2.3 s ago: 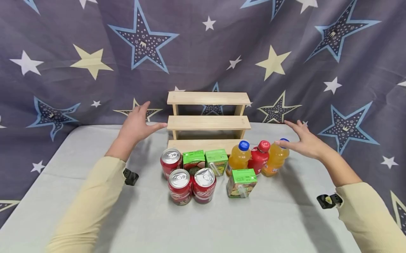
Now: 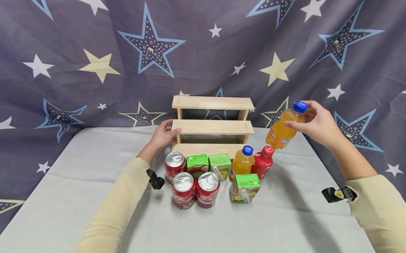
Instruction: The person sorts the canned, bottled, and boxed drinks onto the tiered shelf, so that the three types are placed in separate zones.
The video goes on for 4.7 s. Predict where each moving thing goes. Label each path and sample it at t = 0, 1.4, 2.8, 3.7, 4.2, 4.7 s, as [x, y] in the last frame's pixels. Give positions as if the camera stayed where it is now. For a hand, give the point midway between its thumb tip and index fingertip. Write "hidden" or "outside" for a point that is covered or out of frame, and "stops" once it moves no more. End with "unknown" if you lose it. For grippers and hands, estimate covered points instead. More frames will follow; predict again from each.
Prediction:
orange soda bottle with blue cap: [285, 127] [231, 102] [203, 87] [191, 85] stops
right hand: [286, 115] [228, 87] [200, 73] [186, 72] [188, 77] [187, 76]

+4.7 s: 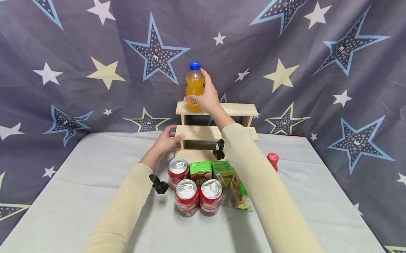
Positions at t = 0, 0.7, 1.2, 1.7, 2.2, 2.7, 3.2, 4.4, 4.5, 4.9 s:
red bottle with red cap: [272, 162] [272, 162] [272, 162] [272, 162] [272, 162] [272, 162] [272, 162] [274, 171] [276, 170] [284, 161]
right hand: [191, 82] [200, 85] [214, 97] [229, 114] [241, 127] [254, 144] [263, 159] [263, 166] [265, 165] [273, 155]

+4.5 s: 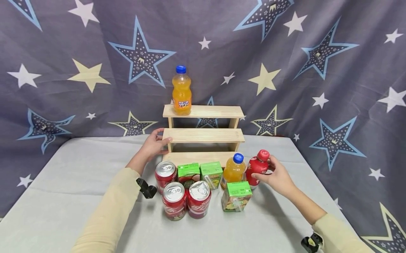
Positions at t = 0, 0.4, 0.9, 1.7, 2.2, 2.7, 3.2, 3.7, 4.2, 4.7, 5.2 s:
red bottle with red cap: [257, 168] [264, 159] [260, 139] [241, 116] [236, 108] [229, 102] [220, 96] [211, 93] [207, 95] [205, 93] [201, 91]
right hand: [251, 165] [258, 155] [255, 134] [236, 110] [232, 101] [225, 95] [216, 91] [207, 87] [203, 89] [202, 87] [199, 87]

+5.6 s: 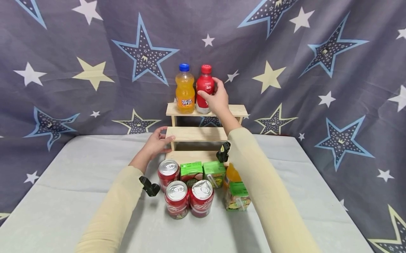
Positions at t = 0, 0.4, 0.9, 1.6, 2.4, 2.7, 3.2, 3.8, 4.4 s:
right hand: [202, 84] [202, 84] [205, 87] [210, 99] [216, 119] [219, 129] [227, 143] [236, 161] [234, 167]

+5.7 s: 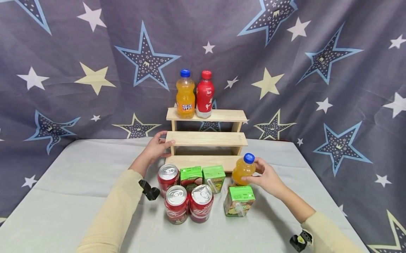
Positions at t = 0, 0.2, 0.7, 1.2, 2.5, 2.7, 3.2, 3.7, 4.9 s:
orange soda bottle with blue cap: [244, 171] [246, 170] [250, 166] [253, 157] [254, 127] [253, 123] [250, 112] [244, 107] [234, 96]
right hand: [240, 169] [242, 168] [248, 160] [252, 149] [253, 119] [253, 115] [249, 105] [243, 98] [233, 88]

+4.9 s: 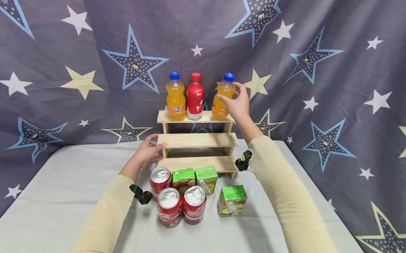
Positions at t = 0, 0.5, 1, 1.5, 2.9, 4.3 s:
orange soda bottle with blue cap: [223, 97] [221, 99] [217, 99] stops
right hand: [222, 89] [220, 91] [216, 90] [215, 89] [223, 100] [226, 158]

